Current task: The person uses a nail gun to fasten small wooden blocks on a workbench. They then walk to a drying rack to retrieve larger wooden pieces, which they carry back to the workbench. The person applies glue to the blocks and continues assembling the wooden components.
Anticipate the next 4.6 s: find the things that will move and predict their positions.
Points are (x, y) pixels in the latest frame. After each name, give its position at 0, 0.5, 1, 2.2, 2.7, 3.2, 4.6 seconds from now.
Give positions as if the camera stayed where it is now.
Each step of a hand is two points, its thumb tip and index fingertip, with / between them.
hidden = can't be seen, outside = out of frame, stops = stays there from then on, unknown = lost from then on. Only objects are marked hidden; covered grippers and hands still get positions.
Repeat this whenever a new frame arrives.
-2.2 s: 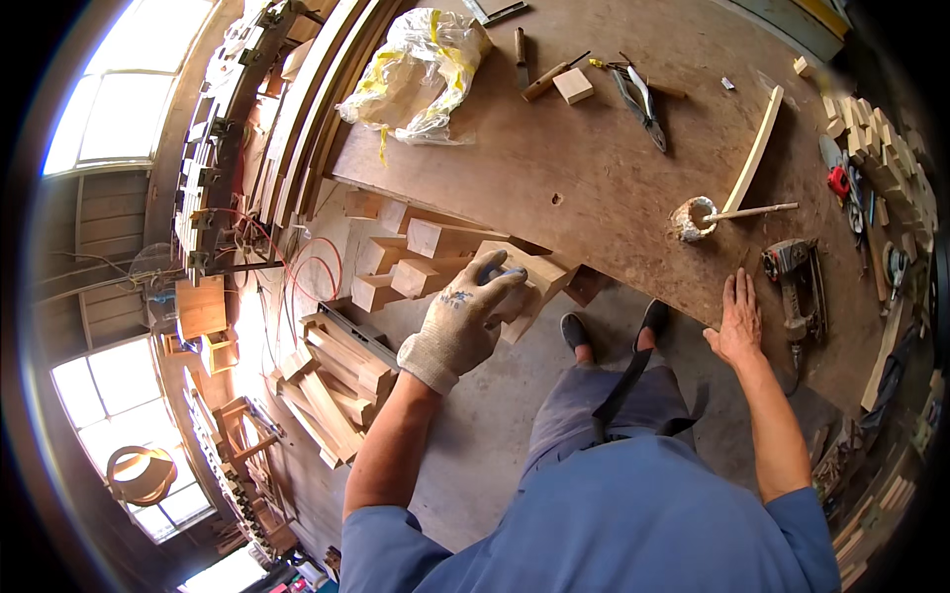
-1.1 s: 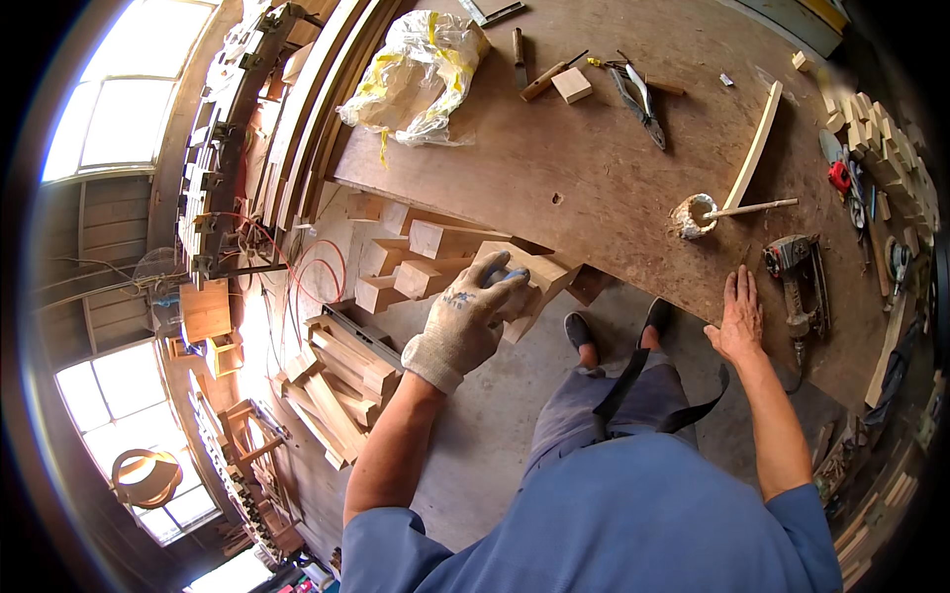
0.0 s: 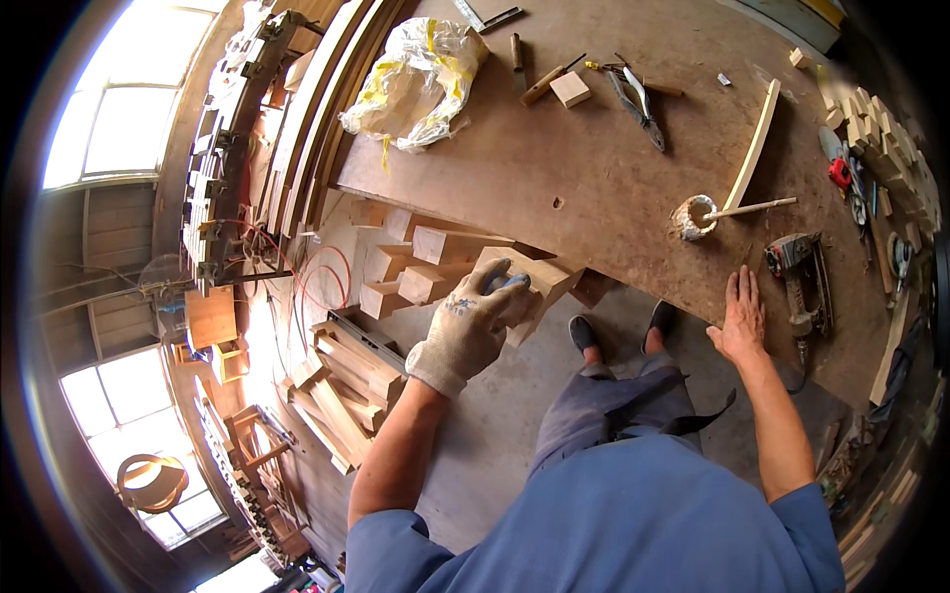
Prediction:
left hand: (496, 320)/(525, 281) (499, 320)/(526, 282) (496, 321)/(526, 280) (508, 291)/(491, 273) stops

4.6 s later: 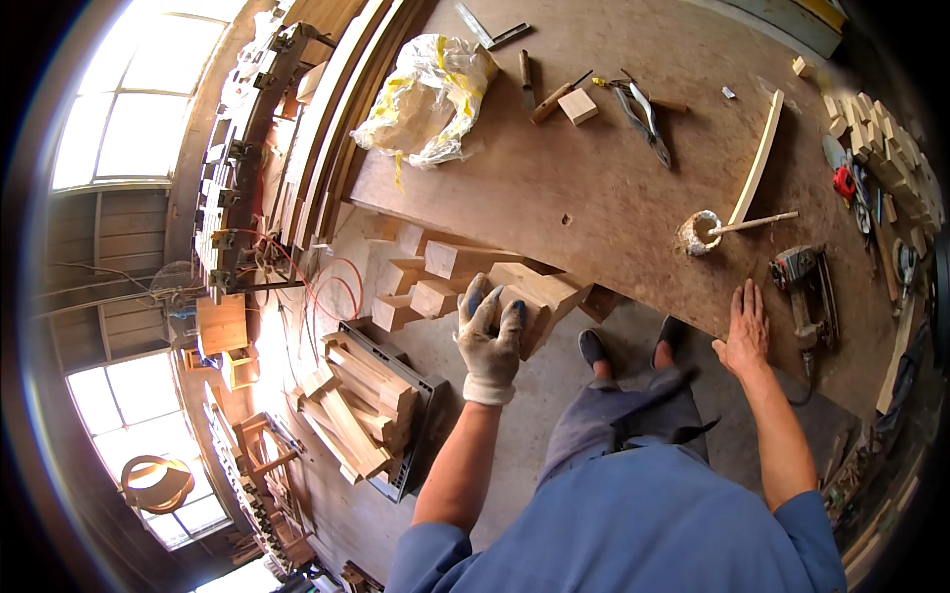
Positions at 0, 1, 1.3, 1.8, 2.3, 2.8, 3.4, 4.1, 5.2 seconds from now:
grey and red nail gun: (803, 291) (801, 282) (797, 283) (674, 349) (600, 358) (588, 354) (581, 353) (576, 373) (579, 378)
right hand: (720, 345)/(741, 289) (793, 318)/(816, 279) (791, 314)/(808, 286) (677, 379)/(680, 351) (624, 389)/(626, 371) (619, 381)/(623, 367) (615, 379)/(618, 364) (613, 394)/(610, 374) (619, 397)/(614, 377)

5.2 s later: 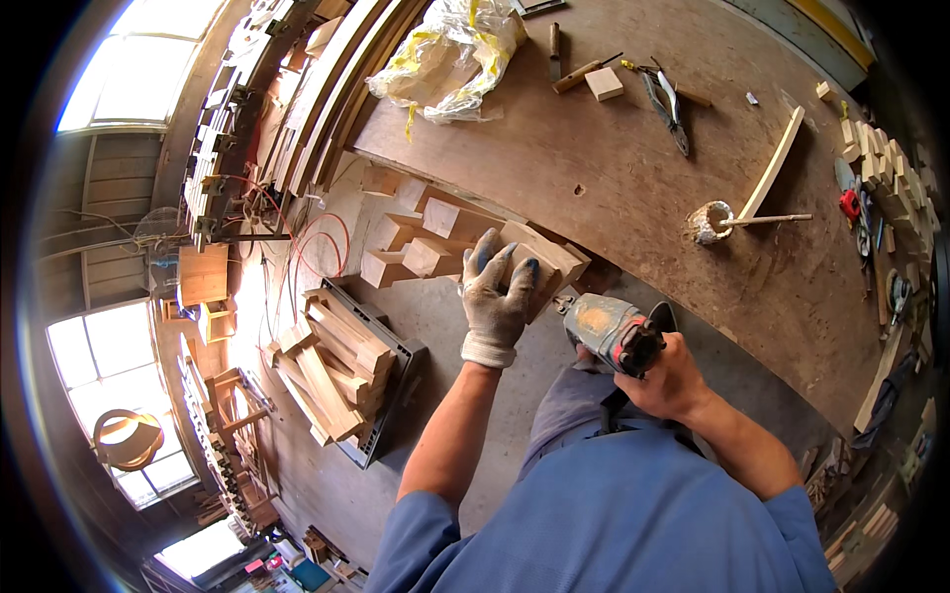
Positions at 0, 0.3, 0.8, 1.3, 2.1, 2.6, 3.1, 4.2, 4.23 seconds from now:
grey and red nail gun: (613, 332) (671, 333) (708, 340) (691, 349) (616, 338) (614, 331) (615, 352) (746, 323) (760, 318)
wooden leg with side block and tenon: (545, 262) (542, 263) (549, 269) (558, 294) (549, 288) stops
left hand: (531, 267)/(514, 249) (540, 277)/(505, 242) (494, 302)/(534, 250) (537, 315)/(538, 251) (536, 295)/(512, 250) stops
right hand: (621, 371)/(618, 349) (666, 366)/(668, 353) (698, 364)/(691, 347) (676, 372)/(679, 360) (636, 362)/(624, 350) (629, 365)/(630, 341) (631, 375)/(630, 360) (746, 347)/(750, 336) (758, 340)/(763, 330)

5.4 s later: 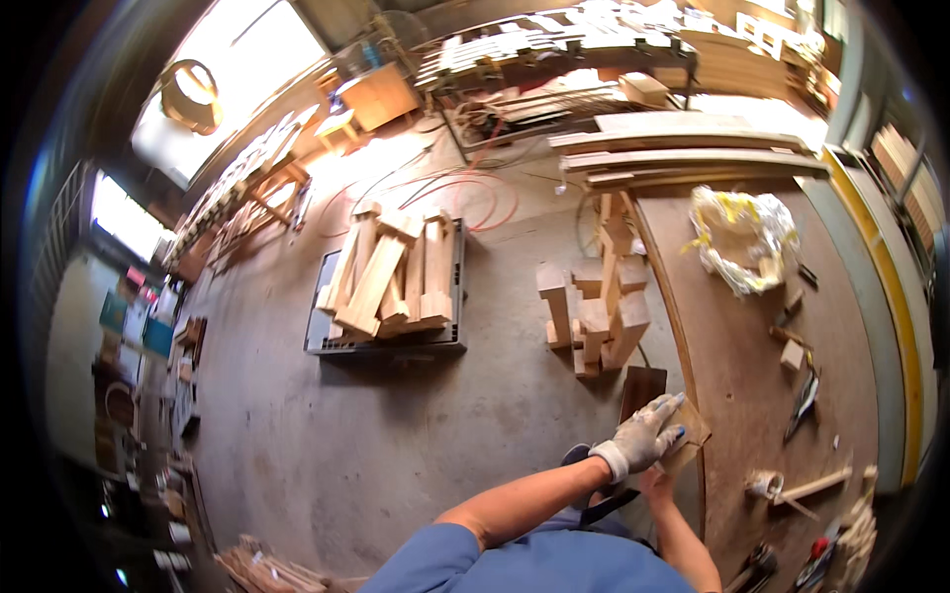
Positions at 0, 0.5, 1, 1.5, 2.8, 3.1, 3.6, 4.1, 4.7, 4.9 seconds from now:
wooden leg with side block and tenon: (680, 436) (639, 438) (450, 405) (282, 404) (269, 456) (250, 431) (234, 396) (210, 371) (209, 351) (204, 347)
left hand: (677, 431)/(677, 397) (629, 453)/(616, 412) (484, 478)/(446, 450) (306, 453)/(260, 434) (275, 453)/(280, 469) (255, 425)/(259, 441) (236, 390)/(240, 404) (211, 367)/(212, 381) (210, 345)/(211, 358) (206, 340)/(207, 353)
right hand: (648, 453)/(668, 424) (623, 441)/(628, 413) (439, 457)/(450, 432) (275, 426)/(291, 406) (301, 356)/(310, 356) (277, 324)/(282, 321) (240, 300)/(243, 300) (241, 307)/(246, 305) (212, 276)/(215, 276) (218, 282)/(220, 281)

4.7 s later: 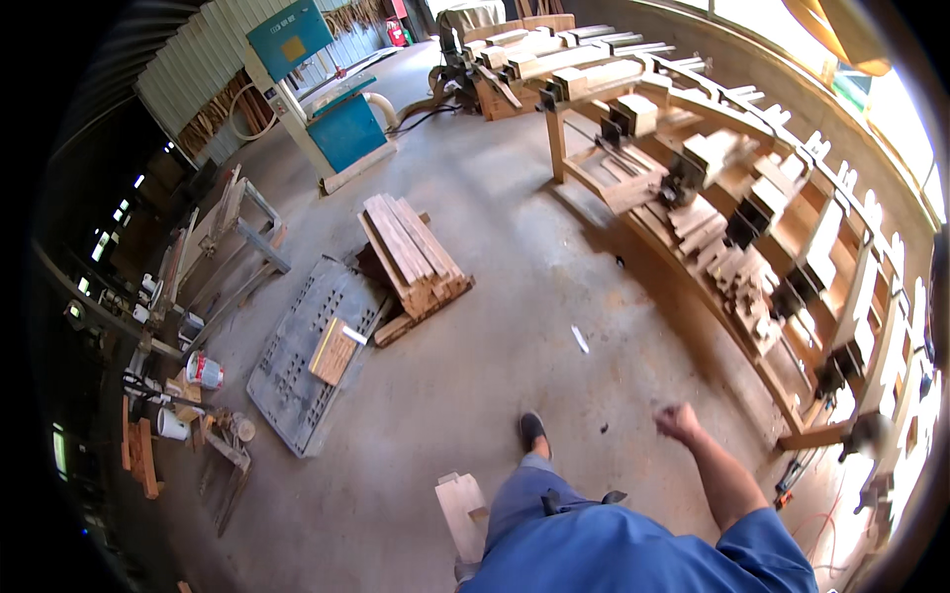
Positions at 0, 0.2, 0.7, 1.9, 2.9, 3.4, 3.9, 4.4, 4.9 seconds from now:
wooden leg with side block and tenon: (465, 522) (452, 470) (426, 343) (432, 123) (484, 77) stops
left hand: (487, 547)/(462, 550) (477, 502)/(453, 505) (451, 375)/(423, 378) (427, 139)/(413, 130) (451, 84)/(458, 75) stops
right hand: (654, 417)/(658, 425) (651, 453)/(658, 462) (614, 339)/(621, 348) (509, 98)/(521, 95) (512, 96)/(527, 89) stops

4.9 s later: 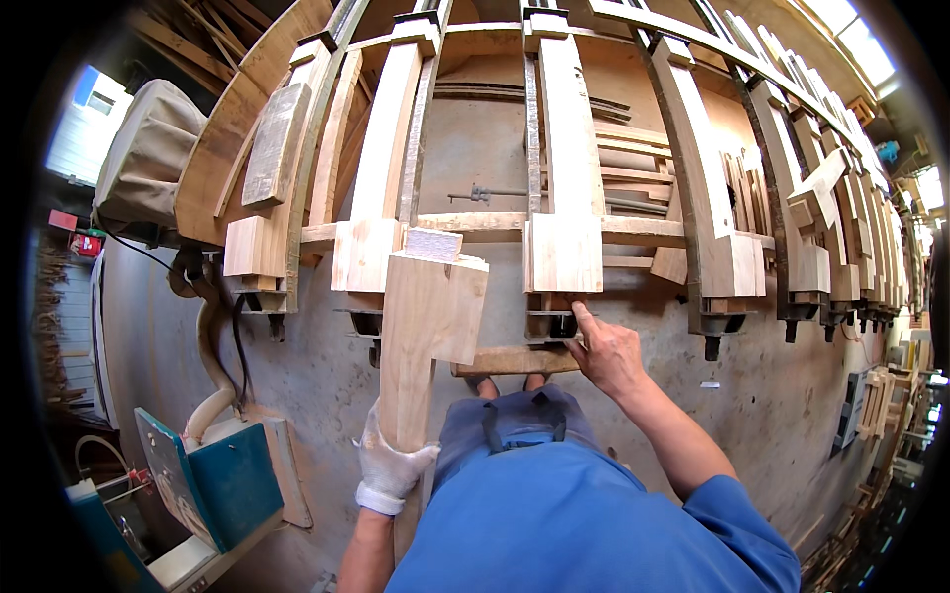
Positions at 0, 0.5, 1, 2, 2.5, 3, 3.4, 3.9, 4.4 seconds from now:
wooden leg with side block and tenon: (420, 335) (434, 338) (416, 351) (433, 333) (447, 340) (354, 384) (336, 412) (356, 411) (369, 406)
left hand: (437, 448)/(389, 400) (444, 448)/(395, 400) (434, 449)/(395, 409) (444, 439)/(404, 394) (454, 443)/(402, 395) (412, 461)/(368, 444) (400, 470)/(365, 470) (410, 468)/(391, 468) (420, 467)/(388, 468)
right hand: (569, 344)/(576, 305) (574, 340)/(582, 306) (568, 335)/(575, 311) (570, 341)/(577, 308) (561, 345)/(563, 321) (432, 360)/(420, 326) (401, 351)/(393, 300) (388, 346)/(383, 301) (417, 350)/(424, 306)

